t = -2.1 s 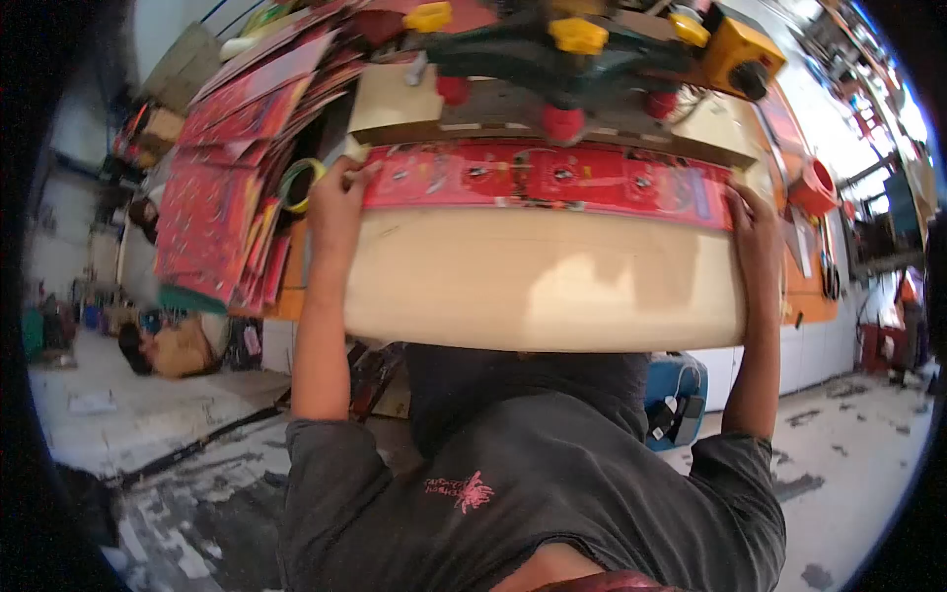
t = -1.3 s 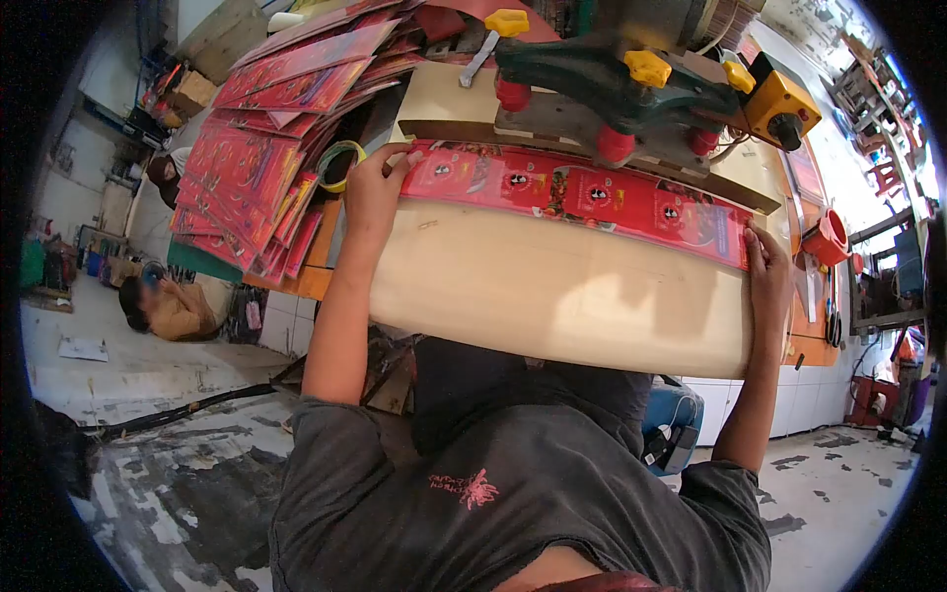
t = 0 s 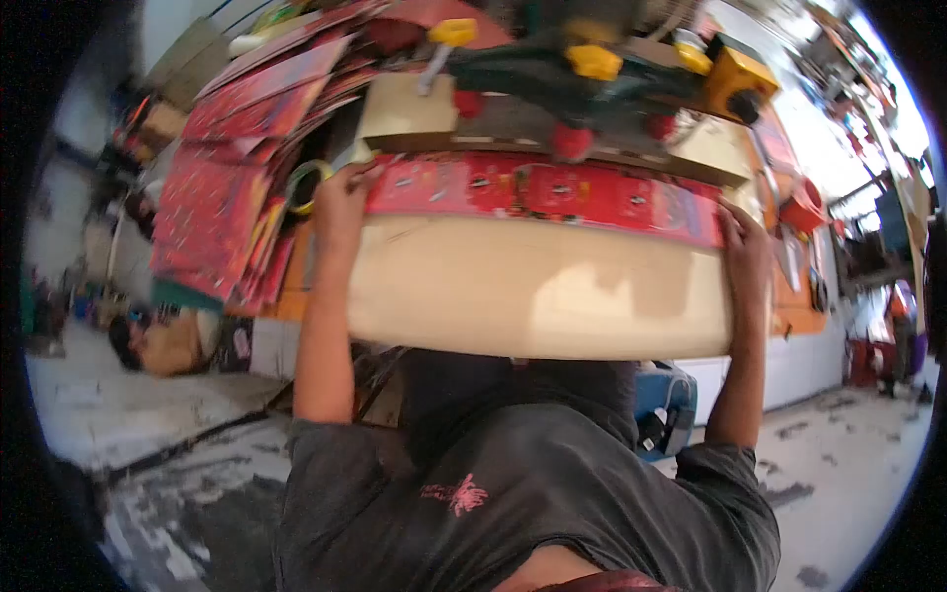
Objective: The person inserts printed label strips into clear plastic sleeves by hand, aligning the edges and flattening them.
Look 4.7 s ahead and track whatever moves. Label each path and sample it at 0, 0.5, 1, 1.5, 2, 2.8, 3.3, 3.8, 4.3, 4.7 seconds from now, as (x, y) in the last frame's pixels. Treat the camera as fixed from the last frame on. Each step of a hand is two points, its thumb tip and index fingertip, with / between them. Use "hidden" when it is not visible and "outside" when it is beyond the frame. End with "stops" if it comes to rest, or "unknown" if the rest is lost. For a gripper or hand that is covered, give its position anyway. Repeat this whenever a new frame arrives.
red label strip in clear sleeve: (545, 191) (568, 190) (571, 191) (566, 188) (558, 192) (570, 190) (572, 190) (571, 190) (558, 190) (563, 190)
left hand: (379, 169)/(368, 166) (383, 165)/(370, 172) (385, 167)/(373, 172) (382, 167)/(374, 168) (375, 170)/(364, 169) (380, 209)/(369, 196) (384, 214)/(374, 193) stops
right hand: (724, 210)/(724, 202) (728, 212)/(726, 208) (727, 209)/(726, 206) (727, 209)/(727, 208) (726, 208)/(726, 204) (736, 235)/(734, 223) stops

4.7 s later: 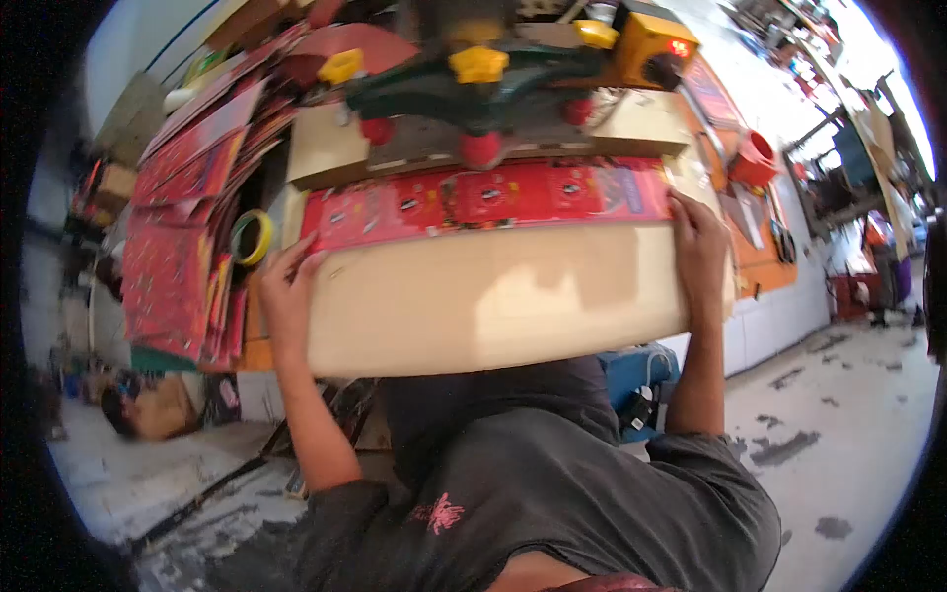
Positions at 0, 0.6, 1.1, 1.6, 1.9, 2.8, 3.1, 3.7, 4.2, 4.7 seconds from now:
red label strip in clear sleeve: (485, 197) (496, 194) (493, 194) (493, 195) (491, 193) (486, 197) (487, 198) (485, 205) (470, 221) (469, 284)
left hand: (321, 255)/(312, 235) (322, 253)/(311, 233) (320, 255)/(310, 234) (314, 237)/(311, 225) (321, 220)/(315, 209) (318, 219)/(310, 209) (316, 222)/(308, 208) (300, 227)/(298, 220) (282, 226)/(277, 216) (276, 301)/(259, 281)
right hand: (679, 204)/(678, 194) (678, 202)/(676, 190) (677, 203)/(675, 191) (680, 202)/(677, 183) (667, 182)/(666, 172) (670, 180)/(668, 166) (671, 183)/(669, 167) (673, 189)/(669, 177) (660, 209)/(659, 177) (666, 246)/(643, 237)

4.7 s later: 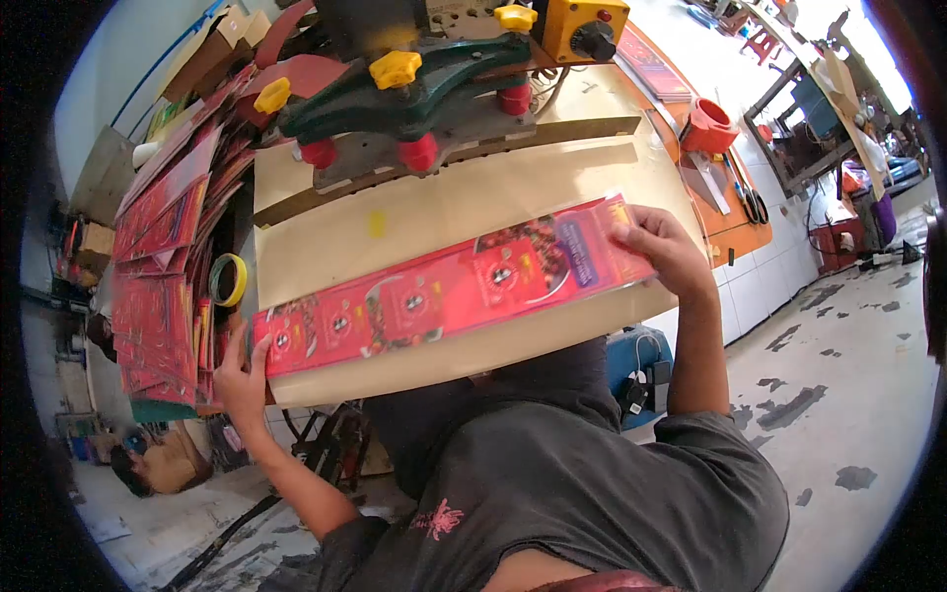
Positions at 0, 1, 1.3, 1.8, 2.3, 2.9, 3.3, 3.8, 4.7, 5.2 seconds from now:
red label strip in clear sleeve: (432, 296) (444, 331) (450, 336) (441, 333) (508, 261) (604, 269) (647, 169) (584, 231) (453, 263) (437, 258)
thin clear plastic offcut: hidden hidden hidden hidden (205, 256) (246, 336) hidden hidden hidden hidden
left hand: (258, 338)/(240, 321) (589, 240)/(595, 217) (602, 240)/(608, 221) (537, 164)/(532, 148) (150, 262)/(143, 255) (112, 364)/(110, 367) (109, 400)/(109, 400) (169, 476)/(152, 459) (296, 385)/(316, 366) (243, 362)/(257, 364)
right hand: (621, 228)/(599, 222) (606, 281)/(586, 256) (598, 284)/(583, 258) (605, 283)/(590, 264) (715, 231)/(704, 207) (778, 209)/(768, 197) (802, 221)/(796, 210) (781, 204)/(773, 191) (697, 181)/(683, 166) (650, 195)/(619, 192)

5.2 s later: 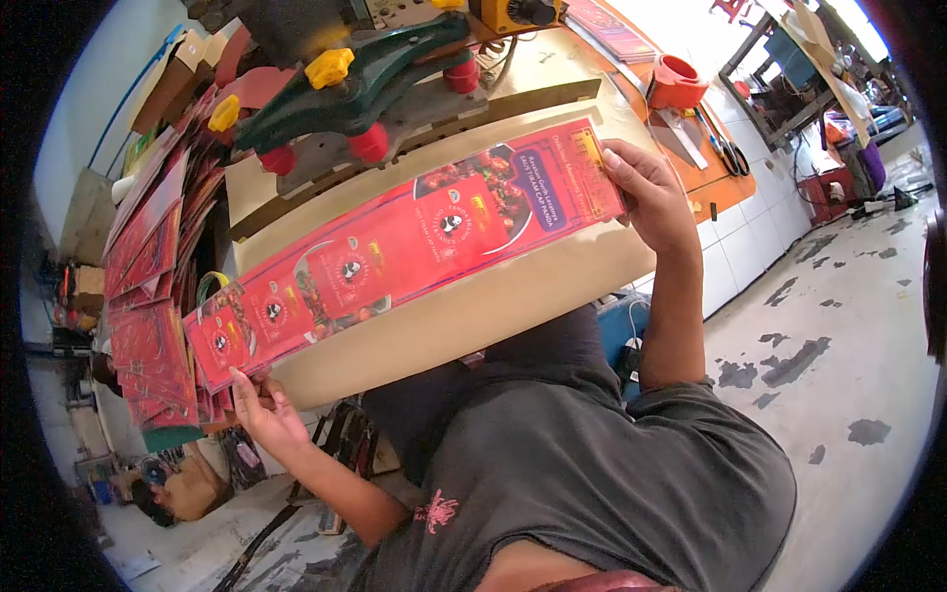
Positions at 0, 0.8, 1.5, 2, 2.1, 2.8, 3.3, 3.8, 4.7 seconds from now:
red label strip in clear sleeve: (397, 246) (279, 343) (123, 238) (134, 243) (135, 235) (145, 226) (134, 222) stops
bunch of sleeved red label strips: (610, 31) (610, 31) (610, 31) (610, 31) (610, 31) (610, 31) (610, 31) outside outside
left hand: (234, 374)/(247, 374) (280, 368)/(269, 350) (92, 286)/(98, 288) (150, 233)/(138, 229) (160, 229)/(152, 216) (151, 243)/(143, 228) (166, 384)/(156, 356) (332, 389)/(347, 377) (369, 356)/(378, 351)
right hand: (612, 153)/(581, 156) (525, 264)/(499, 241) (509, 250)/(497, 242) (511, 243)/(501, 240) (514, 247)/(501, 244) (534, 273)/(512, 262) (661, 24)/(658, 27) (606, 45)/(633, 43) outside

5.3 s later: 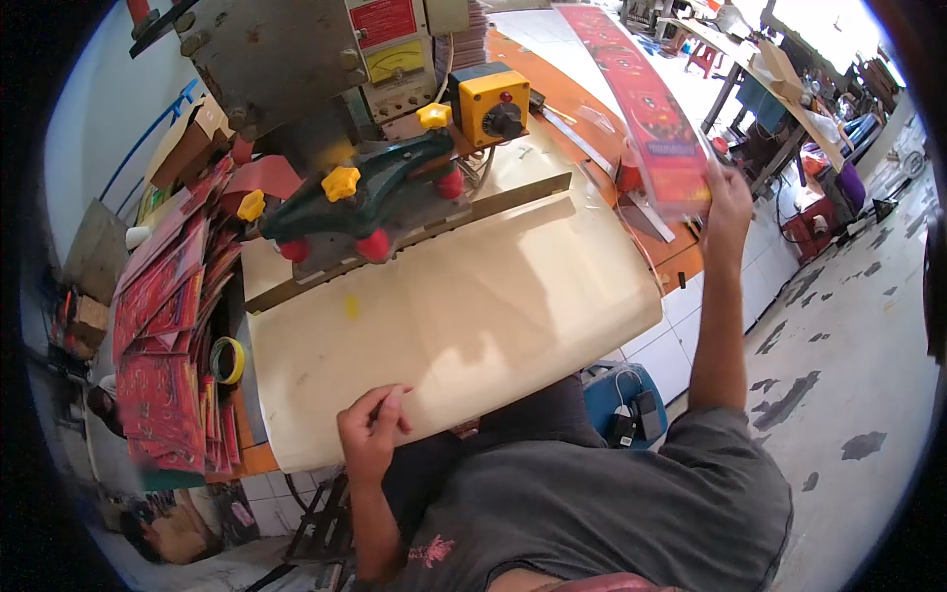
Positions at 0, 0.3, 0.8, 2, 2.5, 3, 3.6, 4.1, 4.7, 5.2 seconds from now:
bunch of sleeved red label strips: (639, 101) (624, 218) (506, 263) (428, 325) (428, 322) (421, 328) (419, 317) (418, 319) (408, 334) (409, 331)
left hand: (394, 393)/(402, 390) (535, 368)/(539, 306) (429, 412)/(430, 379) (260, 431)/(237, 412) (250, 439)/(246, 419) (254, 442)/(248, 417) (251, 439)/(248, 411) (249, 434)/(245, 407) stops
right hand: (714, 162)/(704, 169) (633, 295)/(620, 278) (482, 438)/(477, 422) (434, 326)/(438, 319) (436, 330)/(439, 322) (436, 332)/(439, 323) (449, 388)/(448, 376) (557, 353)/(538, 340) (579, 253)/(587, 224) (577, 255)/(594, 239)

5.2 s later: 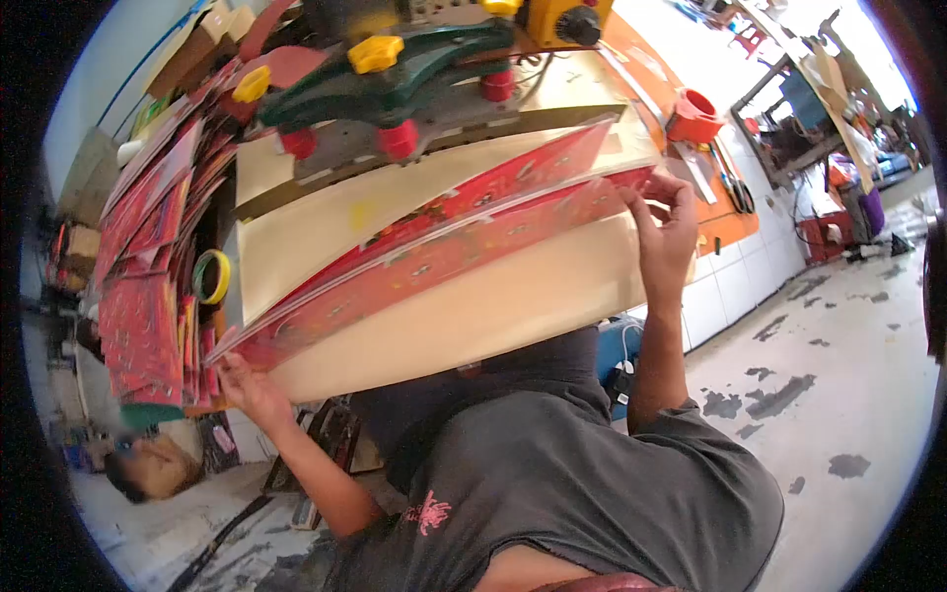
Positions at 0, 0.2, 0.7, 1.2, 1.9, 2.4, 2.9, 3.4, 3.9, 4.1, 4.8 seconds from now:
bunch of sleeved red label strips: (426, 249) (435, 245) (440, 249) (402, 256) (400, 239) (408, 245) (406, 245) (405, 245) (405, 245) (402, 240) (397, 222)
red label strip in clear sleeve: hidden hidden hidden (438, 285) (436, 308) (446, 308) (451, 335) (476, 345) (442, 282) (443, 277) (446, 320)
left hand: (227, 357)/(227, 335) (225, 359)/(227, 339) (226, 359)/(224, 334) (227, 370)/(220, 332) (190, 396)/(219, 325) (186, 360)/(225, 327) (187, 341)/(219, 324) (185, 347)/(212, 325) (189, 359)/(223, 339) (189, 355)/(221, 336) (200, 339)/(226, 328)
right hand: (630, 192)/(649, 179) (629, 195)/(650, 185) (643, 205)/(642, 180) (665, 224)/(652, 222) (664, 226)/(652, 226) (640, 269)/(618, 235) (650, 293)/(619, 268) (683, 259)/(669, 247) (628, 194)/(643, 160) (626, 202)/(639, 167) (639, 261)/(636, 248)

